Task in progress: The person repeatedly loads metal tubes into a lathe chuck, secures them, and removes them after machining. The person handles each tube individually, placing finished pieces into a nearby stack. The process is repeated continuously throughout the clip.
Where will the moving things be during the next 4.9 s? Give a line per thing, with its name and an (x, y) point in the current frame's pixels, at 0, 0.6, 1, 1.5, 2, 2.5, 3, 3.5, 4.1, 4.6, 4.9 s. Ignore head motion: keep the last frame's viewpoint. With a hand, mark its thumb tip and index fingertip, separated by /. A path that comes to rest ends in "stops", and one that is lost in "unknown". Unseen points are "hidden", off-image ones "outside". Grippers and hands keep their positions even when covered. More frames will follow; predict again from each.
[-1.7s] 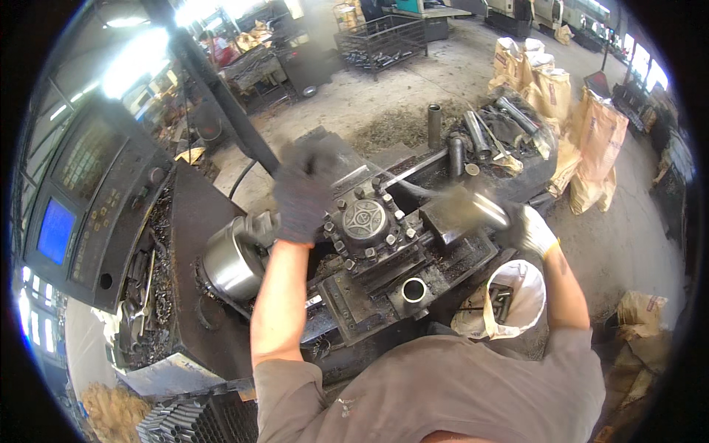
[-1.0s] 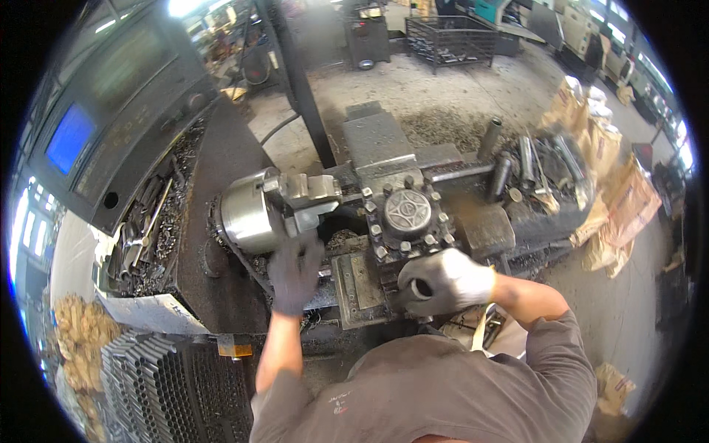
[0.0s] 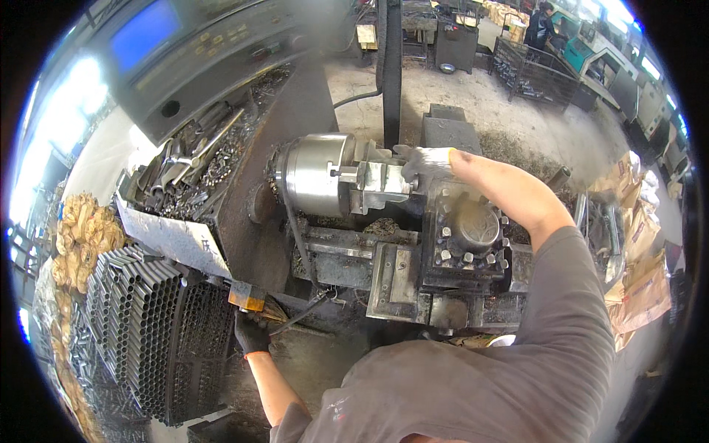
left hand: (240, 309)/(250, 308) (267, 250)/(246, 235) (279, 76)/(256, 47) (334, 371)/(329, 370) outside outside outside outside outside outside (419, 437)/(422, 436)
right hand: (408, 174)/(404, 174) (490, 274)/(479, 260) (473, 310)/(469, 293) (386, 345)/(372, 341) (368, 332)/(365, 330) (283, 365)/(289, 366) (273, 397)/(278, 398) outside unknown

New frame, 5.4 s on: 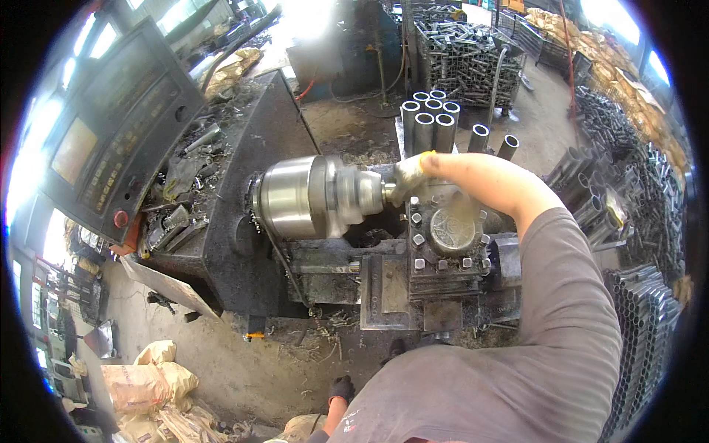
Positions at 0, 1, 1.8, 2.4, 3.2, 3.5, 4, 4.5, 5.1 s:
short steel tube: (389, 192) hidden hidden hidden (494, 165) (527, 282) (459, 324) (460, 319) outside
short steel tube: (443, 134) (443, 144) (416, 187) (376, 178) (386, 191) (386, 191) (386, 191) hidden hidden
left hand: (353, 375)/(354, 378) (347, 362)/(346, 361) (338, 360)/(338, 360) (236, 341)/(252, 347) (213, 320)/(194, 318) (163, 198)/(141, 188) (265, 288)/(263, 286) outside outside
right hand: (407, 204)/(397, 197) (442, 128)/(442, 122) (449, 192)/(449, 181) (382, 194)/(381, 192) (485, 164)/(488, 151) (491, 294)/(494, 265) (446, 326)/(452, 309) (445, 327)/(449, 310) outside

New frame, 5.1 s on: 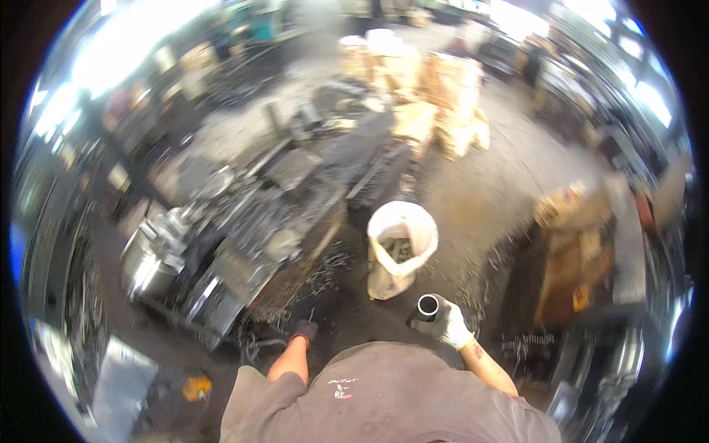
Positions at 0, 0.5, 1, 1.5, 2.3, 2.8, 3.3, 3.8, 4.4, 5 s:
short steel tube: hidden (186, 218) (186, 218) (192, 218) (200, 218) (204, 159) (384, 201) hidden hidden hidden
short steel tube: (427, 309) (285, 234) (267, 222) (267, 222) (267, 222) (267, 222) (267, 222) (264, 226) (187, 180) (206, 211)
left hand: (319, 327)/(314, 327) (277, 404)/(276, 404) (220, 415)/(220, 422) (319, 398)/(317, 399) (298, 373)/(301, 372) (324, 383)/(323, 385) (276, 359)/(281, 358) (290, 364)/(296, 366) (318, 377)/(318, 376) (239, 420)/(241, 410)
right hand: (415, 324)/(424, 303) (290, 251)/(283, 235) (267, 190)/(255, 189) (199, 223)/(194, 231) (214, 213)/(212, 213) (215, 167)/(204, 156) (382, 210)/(392, 209) (272, 232)/(259, 220) (216, 169)/(206, 164) (228, 197)/(230, 194)

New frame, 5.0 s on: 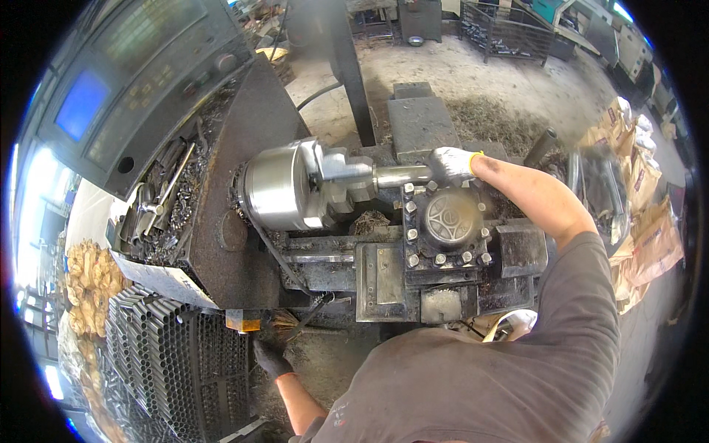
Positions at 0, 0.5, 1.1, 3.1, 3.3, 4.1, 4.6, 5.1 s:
short steel tube: (401, 176) (374, 175) (366, 183) hidden hidden hidden hidden hidden
short steel tube: hidden hidden hidden hidden hidden hidden (121, 332) (166, 413)
short steel tube: hidden hidden hidden hidden hidden hidden (123, 320) (170, 398)
left hand: (253, 340)/(263, 334) (241, 330)/(248, 328) (230, 235)/(205, 217) outside outside outside/(275, 442) outside outside
right hand: (436, 183)/(439, 179) (380, 184)/(358, 142) (445, 295)/(436, 281) (321, 402)/(316, 398) (311, 407)/(308, 403) (136, 342)/(127, 328) (129, 332)/(128, 322) (167, 389)/(175, 394)

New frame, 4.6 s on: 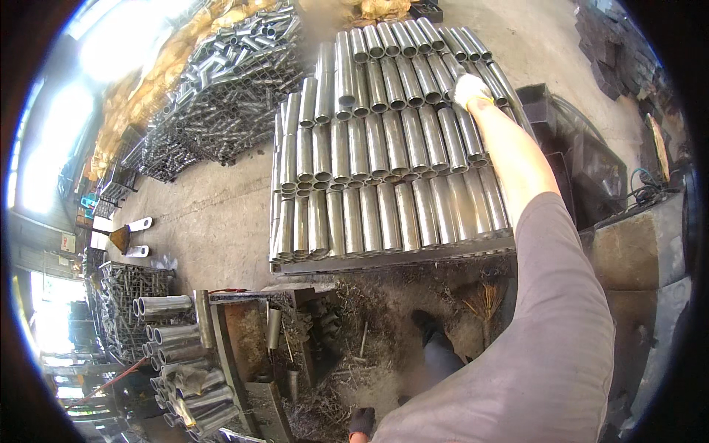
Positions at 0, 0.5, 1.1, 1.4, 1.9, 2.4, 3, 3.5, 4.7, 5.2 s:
short steel tube: (452, 71) (422, 328) outside outside outside stops
short steel tube: (470, 71) (439, 287) outside outside outside stops
left hand: (373, 408)/(371, 409) (382, 410)/(369, 404) outside outside outside outside outside outside outside outside
right hand: (451, 84)/(463, 79) (475, 297)/(450, 296) outside outside outside outside outside outside outside outside

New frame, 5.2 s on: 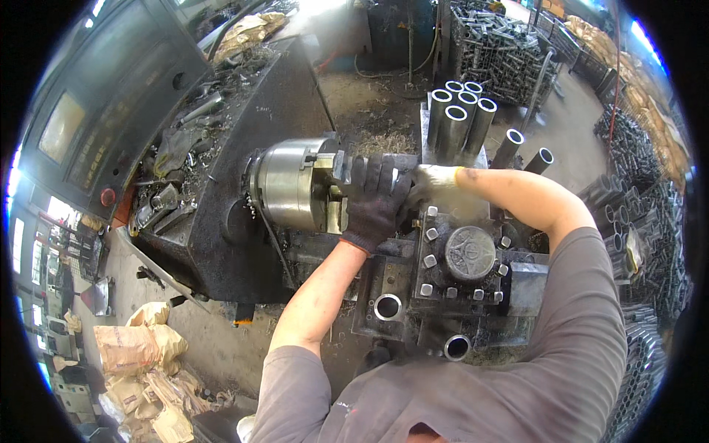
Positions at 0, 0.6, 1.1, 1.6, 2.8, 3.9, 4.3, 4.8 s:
short steel tube: (417, 186) (463, 197) hidden hidden (473, 201) (447, 415) (374, 409) outside
short steel tube: (388, 309) (388, 309) (380, 258) (429, 187) (391, 175) (410, 223) (410, 223) hidden
left hand: (412, 200)/(407, 175) (406, 206)/(404, 180) (405, 278)/(393, 262) (347, 280)/(340, 270) (228, 321)/(239, 329) (324, 347)/(314, 298) (392, 419)/(378, 395) outside
right hand: (409, 198)/(412, 198) (487, 209)/(480, 203) (418, 193)/(406, 176) (468, 196)/(470, 185) (400, 196)/(393, 178) (447, 409)/(448, 385) (382, 408)/(373, 400) outside

